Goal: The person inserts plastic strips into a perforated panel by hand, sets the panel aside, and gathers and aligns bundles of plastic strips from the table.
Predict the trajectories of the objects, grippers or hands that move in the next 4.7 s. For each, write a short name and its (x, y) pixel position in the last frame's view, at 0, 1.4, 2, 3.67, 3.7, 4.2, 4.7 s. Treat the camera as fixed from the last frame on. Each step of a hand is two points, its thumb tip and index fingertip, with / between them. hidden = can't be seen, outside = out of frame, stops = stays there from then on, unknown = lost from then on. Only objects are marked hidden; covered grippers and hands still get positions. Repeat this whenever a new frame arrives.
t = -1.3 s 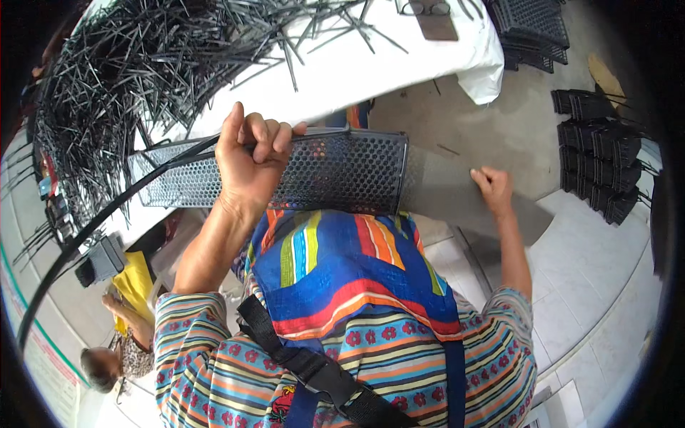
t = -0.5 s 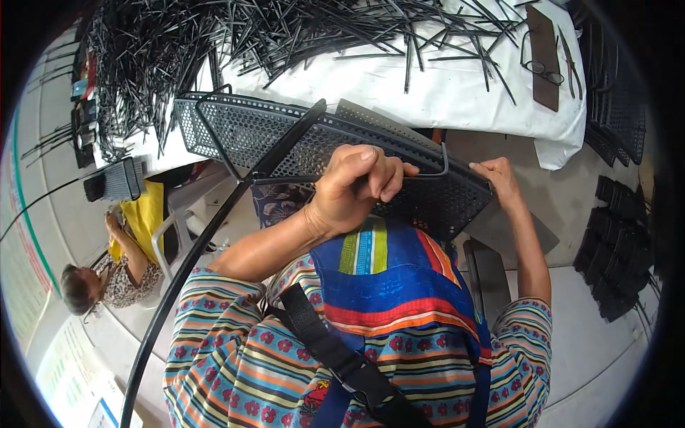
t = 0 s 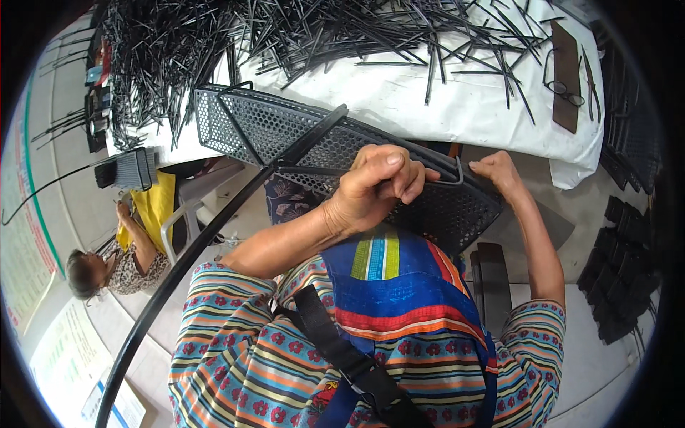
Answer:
black perforated panel with hooked frame: (348, 155) (349, 145) (353, 145) (379, 116) (384, 115) (371, 100) (392, 93)
left hand: (395, 155)/(390, 193) (399, 156)/(386, 185) (406, 161)/(391, 181) (397, 24)/(413, 49) (404, 17)/(421, 41) (309, 73)/(304, 60) (258, 86)/(263, 98)
right hand: (471, 166)/(488, 181) (473, 163)/(494, 180) (470, 167)/(487, 183) (516, 128)/(498, 121) (518, 120)/(503, 114) (498, 101)/(501, 104) (516, 97)/(520, 110)

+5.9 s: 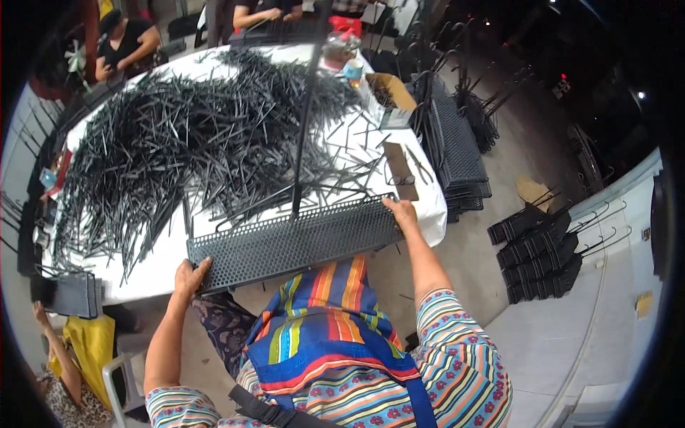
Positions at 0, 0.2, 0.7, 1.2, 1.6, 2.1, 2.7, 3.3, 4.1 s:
black perforated panel with hooked frame: (300, 241) (285, 243) (291, 240) (291, 244) (290, 241) (295, 248) (296, 254) (297, 241) (283, 250)
dark-framed eyeglasses: (402, 180) (402, 180) (402, 180) (402, 180) (402, 180) (402, 180) (393, 181) (397, 216) (286, 289)
left hand: (209, 260)/(193, 270) (191, 243)/(177, 258) (199, 236)/(183, 251) (201, 242)/(185, 255) (192, 239)/(179, 256) (185, 245)/(168, 258) (185, 250)/(170, 267) (205, 244)/(181, 231) (271, 302)/(270, 297)
right hand: (383, 200)/(395, 209) (369, 198)/(382, 206) (376, 197)/(387, 206) (376, 203)/(389, 210) (376, 197)/(387, 205) (410, 171)/(413, 179) (406, 177)/(405, 179) (402, 203)/(402, 204) (303, 261)/(303, 262)

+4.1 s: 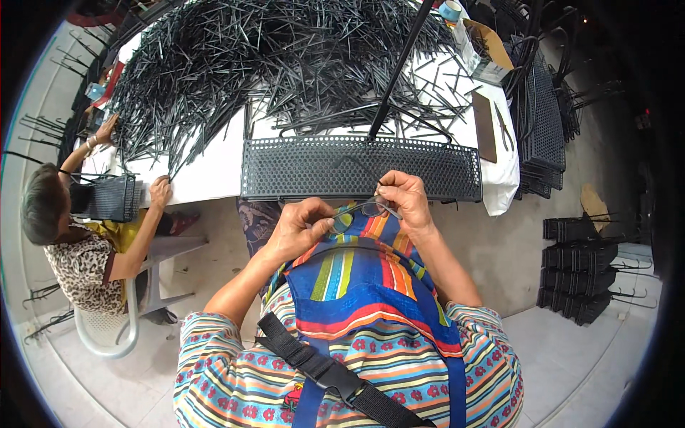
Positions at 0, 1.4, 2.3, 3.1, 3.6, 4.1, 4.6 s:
dark-framed eyeglasses: (356, 213) (507, 344) hidden hidden hidden hidden hidden
left hand: (331, 223)/(331, 218) (217, 347)/(219, 336) (190, 296)/(178, 275) (161, 220)/(143, 183) (251, 168)/(252, 170) (259, 169)/(245, 163) (293, 148)/(287, 138)
right hand: (380, 189)/(379, 189) (454, 358)/(442, 316) (625, 291)/(623, 278) (428, 185)/(448, 158) (455, 165)/(478, 154) (466, 122)/(476, 120) (385, 82)/(413, 69)

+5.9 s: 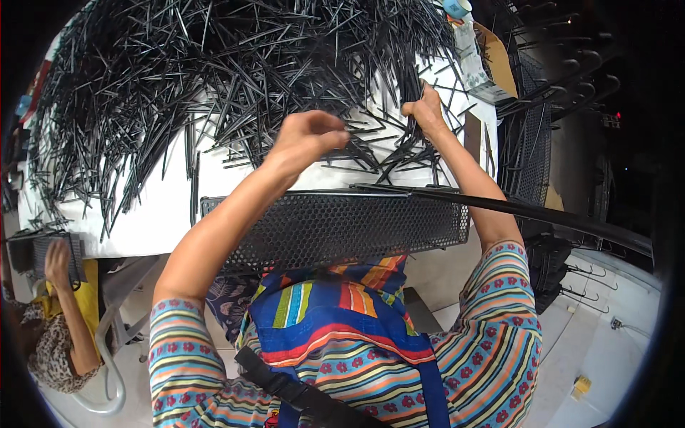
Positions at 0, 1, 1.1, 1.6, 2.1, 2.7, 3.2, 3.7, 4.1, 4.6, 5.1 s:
black perforated panel with hooked frame: (340, 227) (340, 227) (340, 227) (340, 227) (340, 227) (340, 227) (340, 227) (340, 227) (340, 227) (340, 227) (329, 186)
bundle of black plastic strips: (411, 94) (331, 55) (320, 58) (300, 46) (350, 54) (319, 69) (302, 57) (338, 57) (212, 85) (155, 180) (188, 207)
left hand: (344, 136)/(340, 126) (368, 51)/(356, 47) (357, 53)/(347, 48) (332, 35)/(317, 31) (382, 57)/(368, 55) (341, 65)/(328, 55) (326, 49)/(316, 45) (368, 57)/(354, 45) (231, 76)/(222, 68) (169, 169)/(163, 167) (192, 214)/(192, 212)
right hand: (404, 108)/(404, 90) (377, 45)/(353, 47) (370, 47)/(356, 46) (392, 58)/(393, 62) (385, 50)/(360, 55) (356, 60)/(338, 69) (371, 67)/(370, 72) (381, 47)/(351, 54) (400, 52)/(390, 57) (441, 122)/(438, 123) (427, 168)/(427, 175)

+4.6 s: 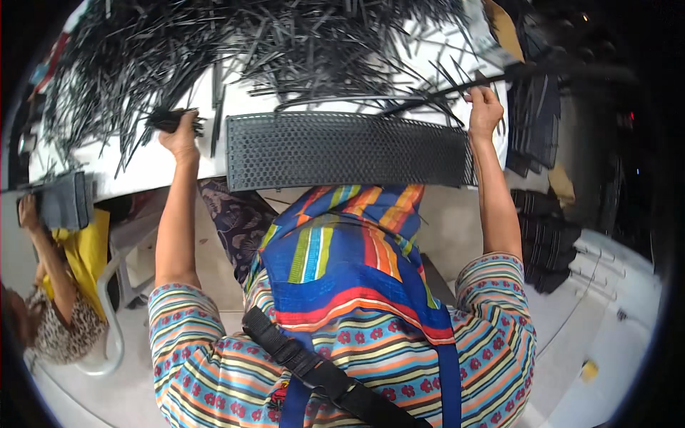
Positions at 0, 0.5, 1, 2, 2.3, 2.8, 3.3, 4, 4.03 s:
black perforated panel with hooked frame: (351, 150) (352, 142) (360, 138) (369, 133) (379, 138) stops
bundle of black plastic strips: (173, 122) (206, 151) (215, 139) (222, 142) (293, 184) (306, 182) (304, 186) (316, 197) (315, 196)
left hand: (189, 111)/(183, 110) (209, 158)/(209, 157) (224, 150)/(223, 151) (246, 151)/(248, 137) (316, 198)/(315, 185) (323, 188)/(322, 179) (321, 206)/(324, 190) (330, 234)/(334, 215) (330, 232)/(332, 214)
right hand: (475, 87)/(472, 87) (458, 137)/(457, 145) (469, 130)/(468, 141) (373, 154)/(374, 142) (302, 166)/(302, 163) (319, 166)/(319, 155) (308, 176)/(308, 167) (341, 155)/(318, 147) (351, 146)/(327, 140)

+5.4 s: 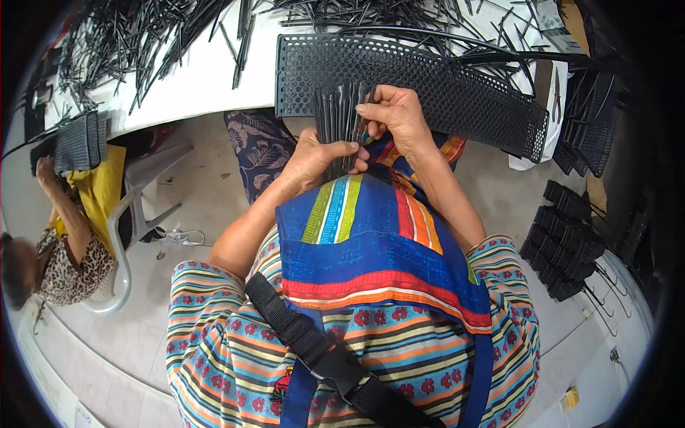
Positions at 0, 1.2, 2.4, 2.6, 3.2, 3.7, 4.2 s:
bundle of black plastic strips: (338, 126) (312, 131) (304, 122) (301, 120) (301, 130) (294, 134) (293, 132)
single black plastic strip: (364, 113) (373, 78) (298, 36) (292, 35) (298, 45) stops
single black plastic strip: hidden hidden hidden hidden (332, 111) (331, 115) (374, 72)
left hand: (356, 146)/(360, 141) (332, 143)/(332, 144) (328, 138)/(330, 134) (326, 134)/(329, 130) (329, 142)/(330, 134) (325, 144)/(325, 141) (322, 149)/(320, 142)
right hand: (358, 108)/(365, 111) (390, 60)/(386, 59) (287, 32)/(286, 27) (287, 33)/(290, 23) (317, 104)/(330, 109) (321, 110)/(324, 112) (382, 54)/(379, 54)

